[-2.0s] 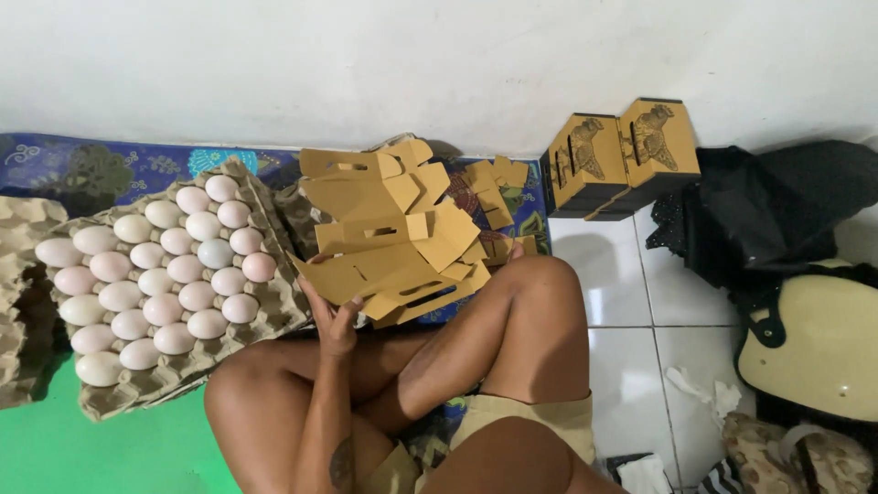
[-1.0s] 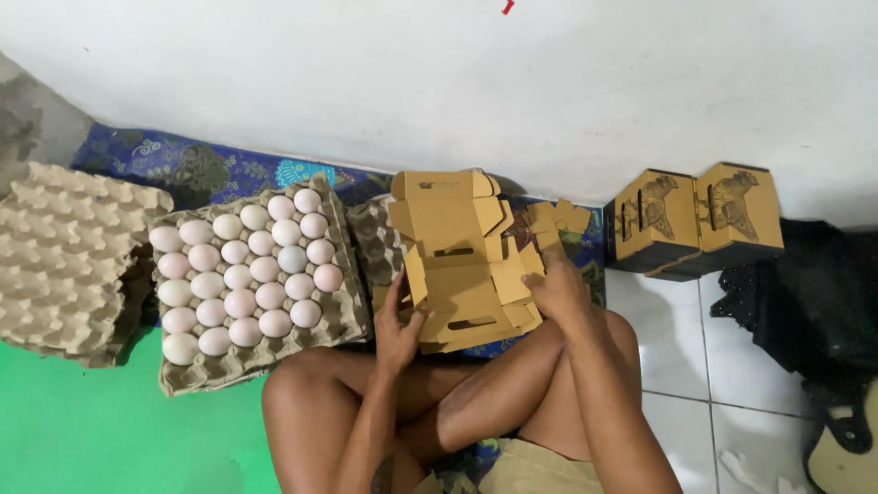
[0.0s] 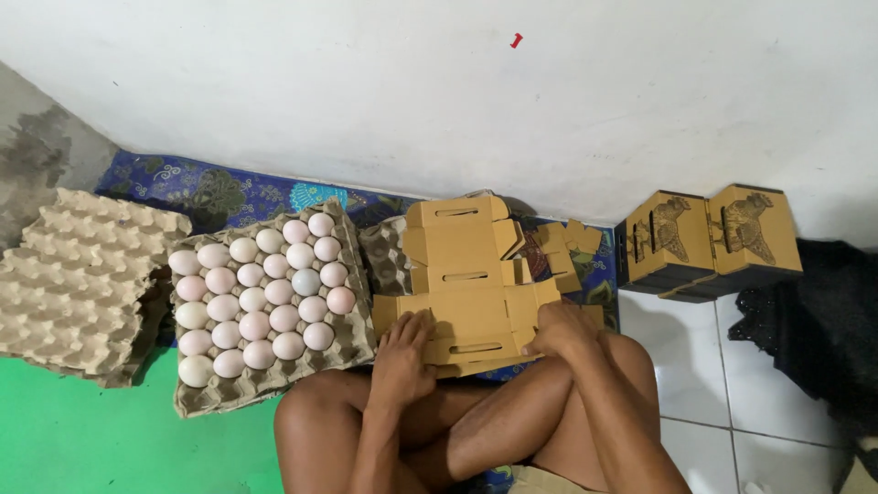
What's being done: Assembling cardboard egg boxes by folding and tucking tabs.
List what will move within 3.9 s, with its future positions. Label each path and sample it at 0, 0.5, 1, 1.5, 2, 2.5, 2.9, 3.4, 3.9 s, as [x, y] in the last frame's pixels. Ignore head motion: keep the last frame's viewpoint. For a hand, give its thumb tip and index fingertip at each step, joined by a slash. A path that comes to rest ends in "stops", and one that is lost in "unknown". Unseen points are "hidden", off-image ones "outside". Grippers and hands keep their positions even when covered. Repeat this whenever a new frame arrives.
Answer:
left hand: [427, 368]/[433, 330] [433, 334]/[424, 314] [437, 340]/[429, 299] [443, 331]/[430, 301] [453, 335]/[434, 305] [451, 328]/[427, 301] [449, 329]/[419, 283] [455, 335]/[429, 286] [457, 337]/[430, 294]
right hand: [529, 344]/[552, 340] [523, 337]/[518, 320] [517, 318]/[521, 308] [520, 299]/[519, 292] [511, 267]/[509, 254] [515, 281]/[517, 279] [518, 295]/[516, 291] [518, 292]/[509, 287] [533, 273]/[532, 278]

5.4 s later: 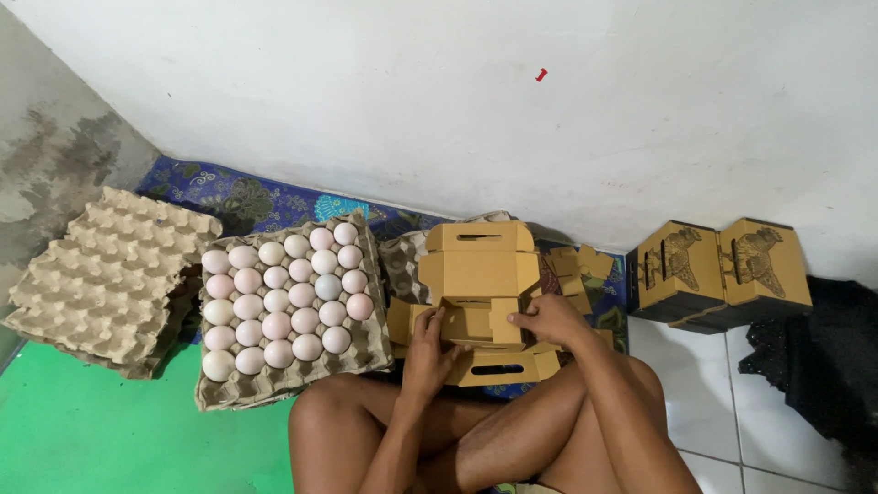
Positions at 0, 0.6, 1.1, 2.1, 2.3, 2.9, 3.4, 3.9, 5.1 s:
right hand: [514, 317]/[532, 327] [507, 309]/[526, 316] [513, 308]/[529, 311] [523, 305]/[532, 308] [521, 307]/[532, 309] [507, 298]/[524, 297] [499, 302]/[521, 296] [508, 284]/[523, 284] [498, 349]/[505, 285]

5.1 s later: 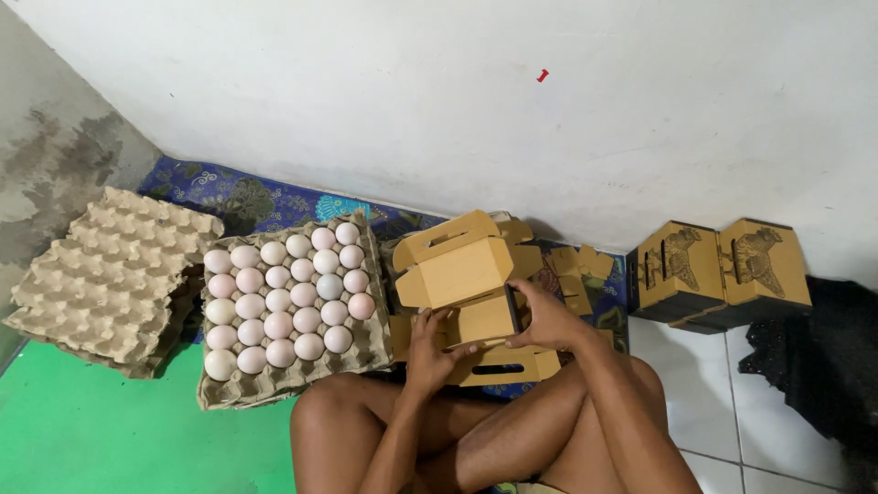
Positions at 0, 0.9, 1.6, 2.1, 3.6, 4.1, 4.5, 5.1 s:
brown cardboard egg box blank: [466, 288] [464, 288] [465, 288] [465, 288] [492, 276] [508, 259] [479, 270] [454, 294]
left hand: [482, 346]/[451, 309] [482, 348]/[445, 312] [483, 349]/[447, 313] [483, 350]/[448, 314] [437, 328]/[414, 311] [434, 316]/[409, 311] [446, 329]/[442, 319] [448, 330]/[445, 329]
right hand: [499, 347]/[506, 283] [496, 304]/[506, 283] [498, 303]/[519, 292] [499, 308]/[522, 295] [531, 277]/[538, 272] [547, 267]/[549, 249] [511, 281]/[521, 277] [497, 295]/[501, 297]

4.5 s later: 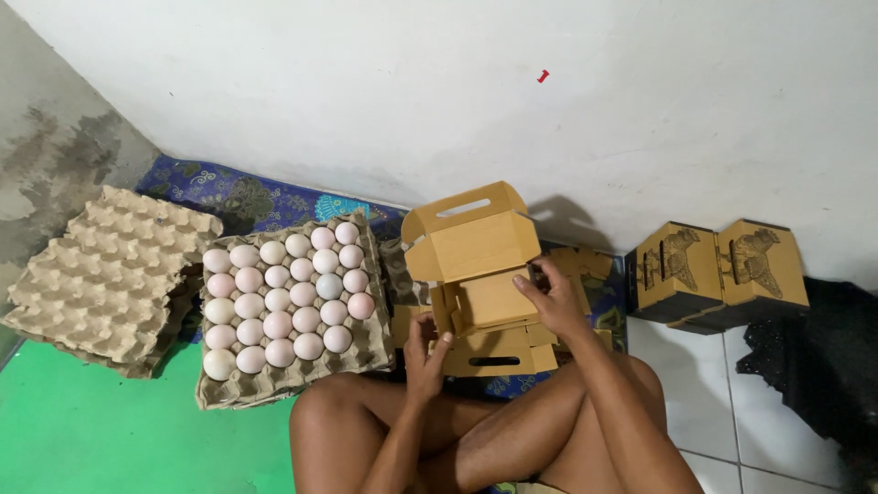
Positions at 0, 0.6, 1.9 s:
brown cardboard egg box blank: [480, 269] [455, 292] [466, 281]
right hand: [512, 280]/[522, 277] [498, 294]/[502, 296] [511, 282]/[506, 288]

